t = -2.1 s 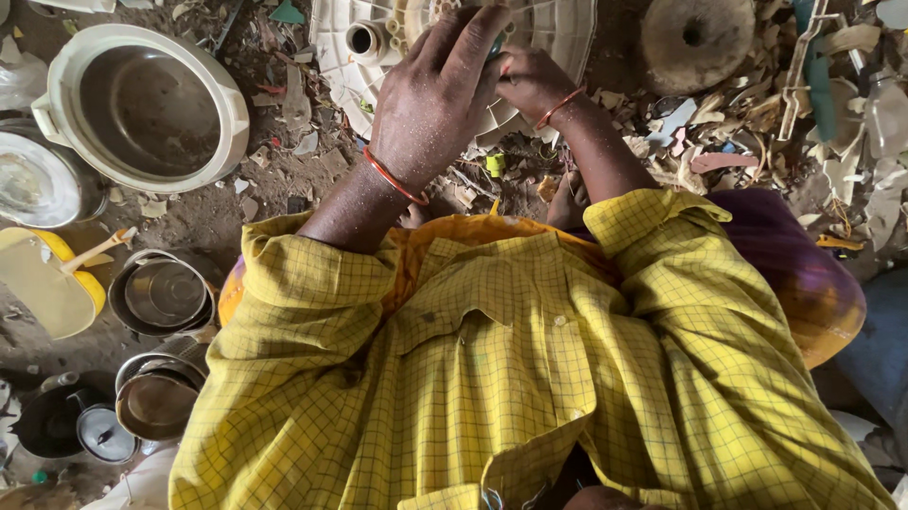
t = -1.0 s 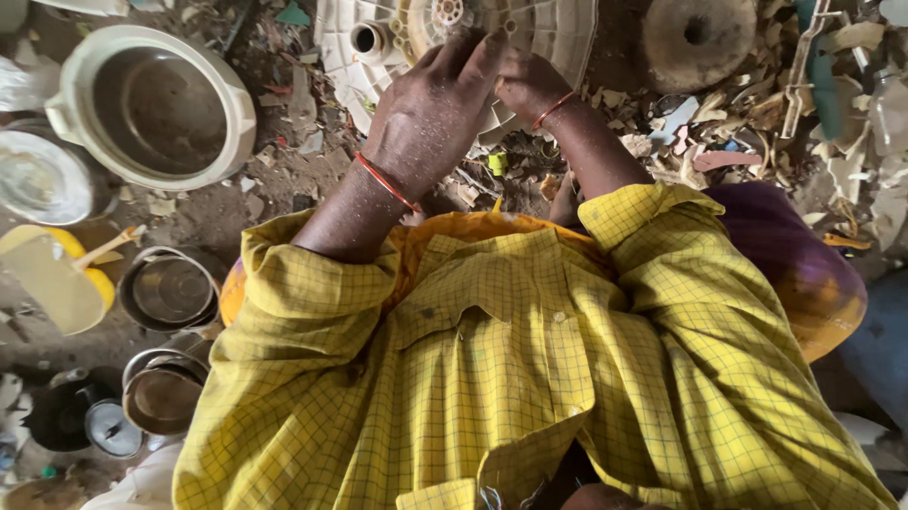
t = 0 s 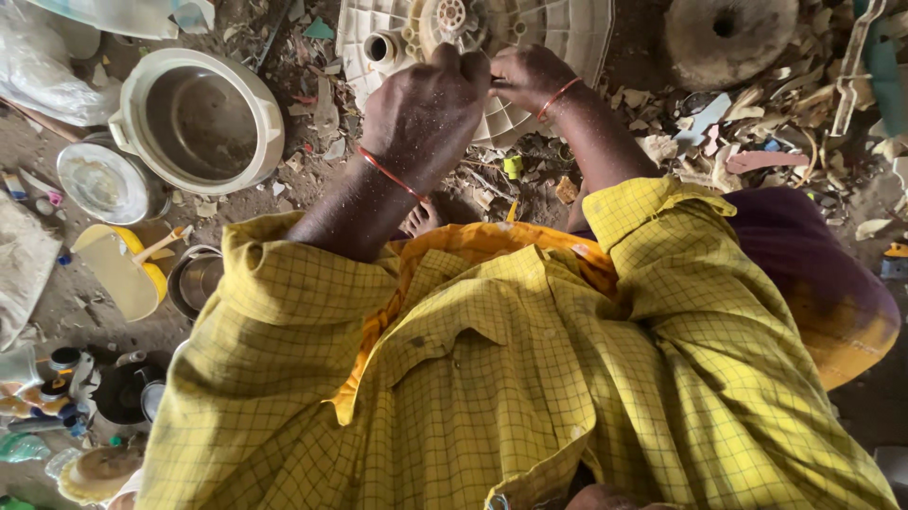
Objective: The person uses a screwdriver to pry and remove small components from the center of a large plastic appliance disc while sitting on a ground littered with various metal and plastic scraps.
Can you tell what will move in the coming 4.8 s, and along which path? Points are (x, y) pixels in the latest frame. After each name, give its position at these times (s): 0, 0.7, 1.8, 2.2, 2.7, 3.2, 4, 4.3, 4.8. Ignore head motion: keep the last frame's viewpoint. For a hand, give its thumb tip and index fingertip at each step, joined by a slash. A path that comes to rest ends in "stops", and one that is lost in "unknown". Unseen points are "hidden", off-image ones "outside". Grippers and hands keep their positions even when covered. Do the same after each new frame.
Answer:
left hand: (459, 80)/(453, 65) (470, 55)/(468, 32) (457, 88)/(465, 63) (461, 70)/(452, 69) (462, 75)/(470, 27) (458, 80)/(452, 72) (453, 93)/(451, 73) (450, 99)/(454, 73) (481, 62)/(442, 65)
right hand: (483, 92)/(491, 81) (481, 71)/(485, 64) (472, 91)/(476, 80) (477, 86)/(473, 79) (472, 94)/(477, 86) (475, 96)/(480, 95) (473, 95)/(473, 81) (477, 96)/(475, 91) (483, 86)/(479, 85)

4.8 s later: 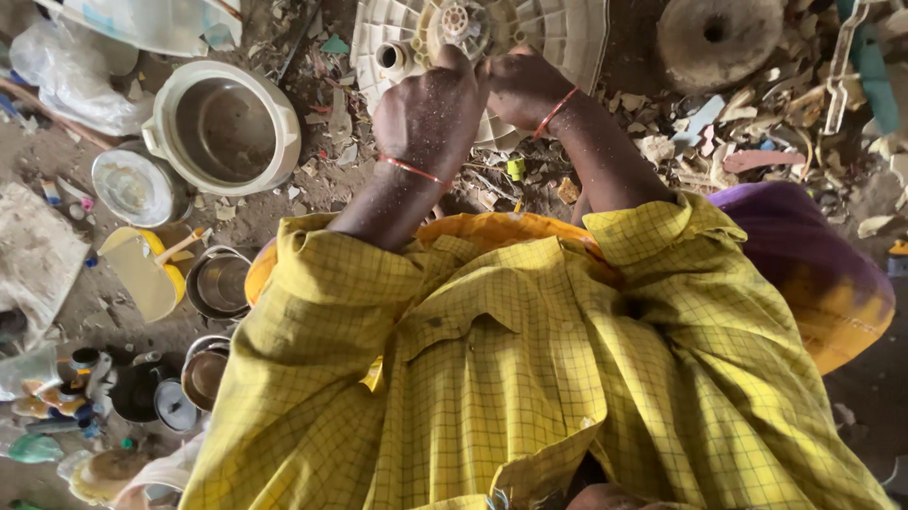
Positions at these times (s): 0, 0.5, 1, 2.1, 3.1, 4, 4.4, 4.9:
green-handled screwdriver: hidden hidden (480, 77) (483, 78) hidden hidden hidden (506, 62)
left hand: (487, 64)/(450, 67) (457, 94)/(456, 68) (459, 71)/(444, 72) (481, 80)/(445, 68) (489, 41)/(453, 37) (519, 74)/(517, 43) (513, 100)/(519, 56) (512, 66)/(475, 32)
right hand: (491, 92)/(487, 92) (477, 96)/(474, 89) (484, 92)/(475, 90) (483, 95)/(478, 102) (480, 95)/(479, 75) (508, 85)/(501, 65) (530, 97)/(518, 86) (516, 86)/(498, 65)

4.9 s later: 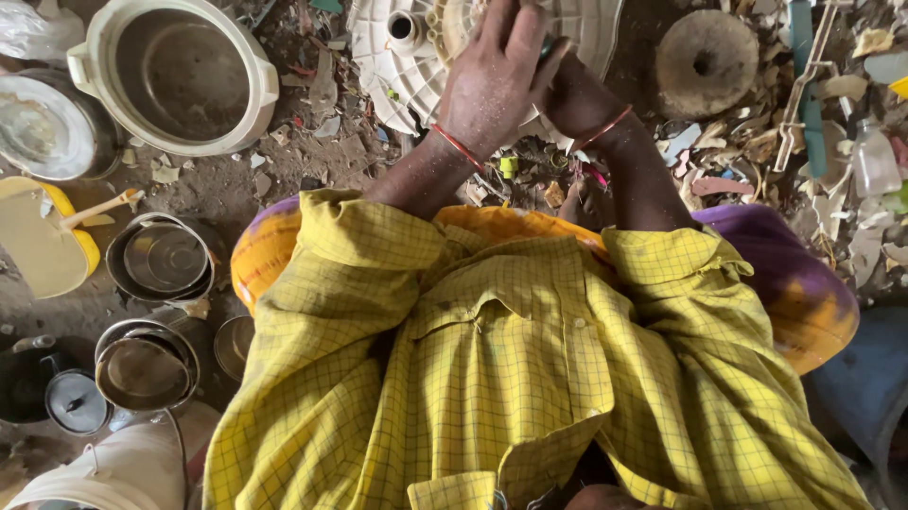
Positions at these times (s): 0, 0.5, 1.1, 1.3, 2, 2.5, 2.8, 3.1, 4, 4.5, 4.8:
green-handled screwdriver: (546, 50) (561, 54) (564, 59) (560, 56) (548, 48) (554, 63) (556, 58) (550, 58) (560, 69) (559, 58) (553, 54)
left hand: (564, 53)/(540, 11) (569, 52)/(557, 15) (575, 67)/(555, 28) (560, 83)/(576, 46) (551, 63)/(548, 26) (549, 77)/(560, 38) (573, 61)/(548, 35) (552, 68)/(553, 32) (571, 71)/(556, 29) (577, 72)/(553, 29) (562, 63)/(547, 30)
right hand: (541, 77)/(527, 53) (528, 77)/(519, 54) (528, 87)/(520, 66) (532, 81)/(520, 63) (528, 89)/(523, 72) (521, 84)/(515, 78) (528, 87)/(517, 65) (527, 84)/(525, 78) (517, 80)/(512, 62) (520, 78)/(515, 62) (518, 70)/(513, 54)

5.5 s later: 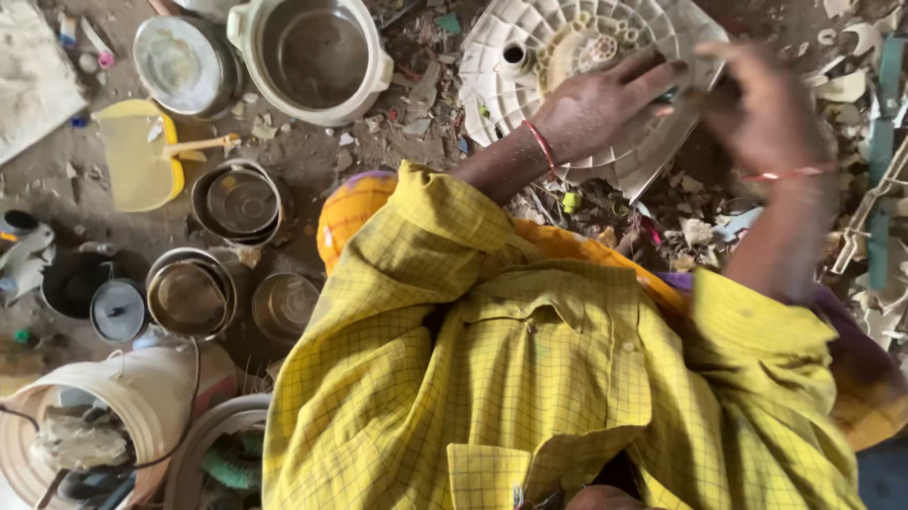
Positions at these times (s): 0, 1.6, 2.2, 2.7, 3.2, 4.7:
green-handled screwdriver: (664, 98) hidden (647, 87) (642, 89) (639, 91) (646, 100)
left hand: (654, 115)/(675, 68) (630, 100)/(622, 93) (647, 104)/(660, 62) (638, 93)/(636, 74) (638, 103)/(651, 68) (659, 109)/(669, 62)
right hand: (698, 85)/(717, 54) outside outside/(676, 506) outside/(668, 469) unknown

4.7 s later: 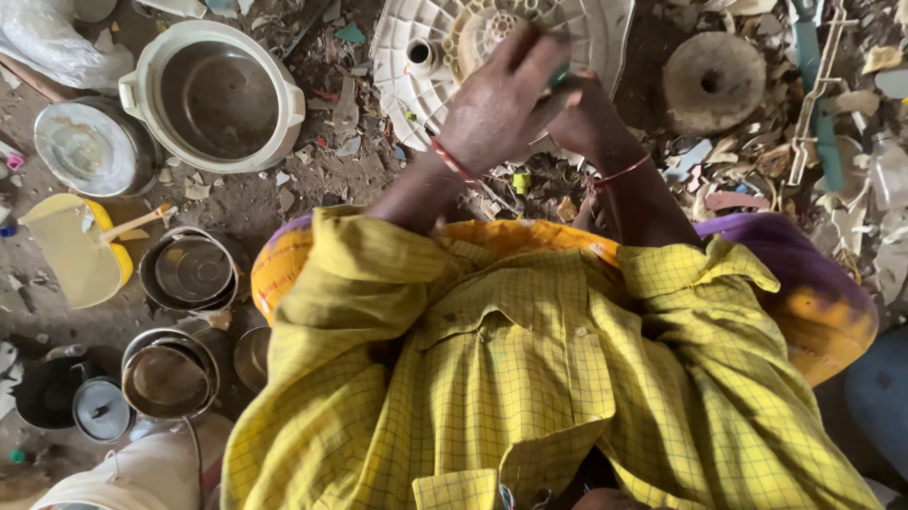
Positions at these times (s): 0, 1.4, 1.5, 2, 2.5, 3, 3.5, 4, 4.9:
green-handled screwdriver: (559, 78) hidden hidden (539, 45) (524, 35) (512, 28) (491, 38) (462, 52) (517, 26)
left hand: (568, 88)/(564, 40) (580, 54)/(567, 24) (565, 62)/(565, 31) (486, 42)/(497, 21) (493, 35)/(490, 22) (527, 23)/(513, 11) (538, 62)/(517, 39) (502, 45)/(457, 35) (530, 37)/outside
right hand: (531, 93)/(534, 90) (530, 84)/(534, 62) (527, 88)/(533, 73) (529, 64)/(526, 67) (511, 51)/(514, 53) (510, 71)/(511, 60) (520, 84)/(517, 80) (530, 99)/(543, 89) (549, 75)/(541, 59)

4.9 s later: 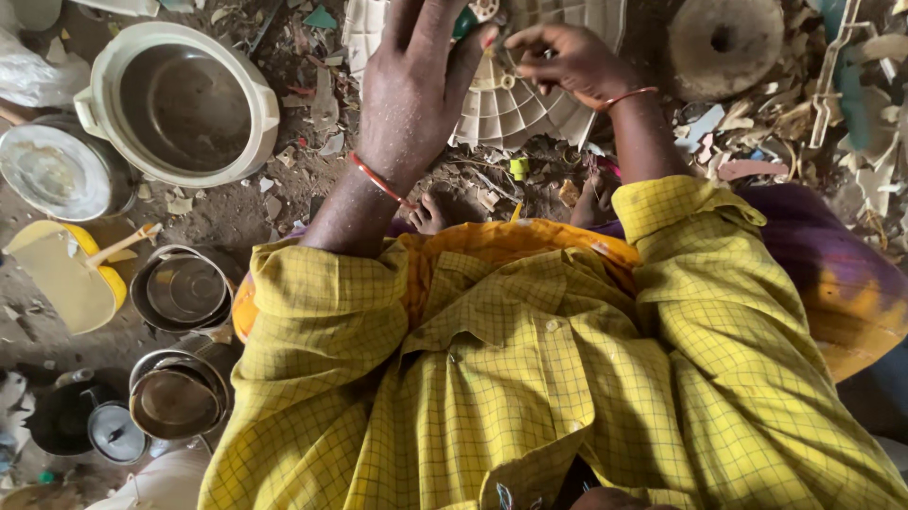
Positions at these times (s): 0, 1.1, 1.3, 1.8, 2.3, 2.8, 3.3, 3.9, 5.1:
green-handled screwdriver: (470, 27) hidden hidden hidden hidden hidden hidden (568, 44) (541, 61)
left hand: (486, 37)/outside (539, 28)/outside (541, 27)/outside (529, 6)/outside (543, 28)/(539, 19) (528, 34)/(539, 17) (516, 10)/(520, 15) (513, 46)/(509, 49) (498, 76)/(491, 74)
right hand: (523, 63)/(514, 44) (516, 75)/(525, 61) (516, 71)/(521, 66) (510, 75)/(512, 65) (519, 74)/(524, 77) (505, 80)/(509, 76) (556, 61)/(571, 32) (549, 93)/(590, 45) (545, 89)/(587, 46)

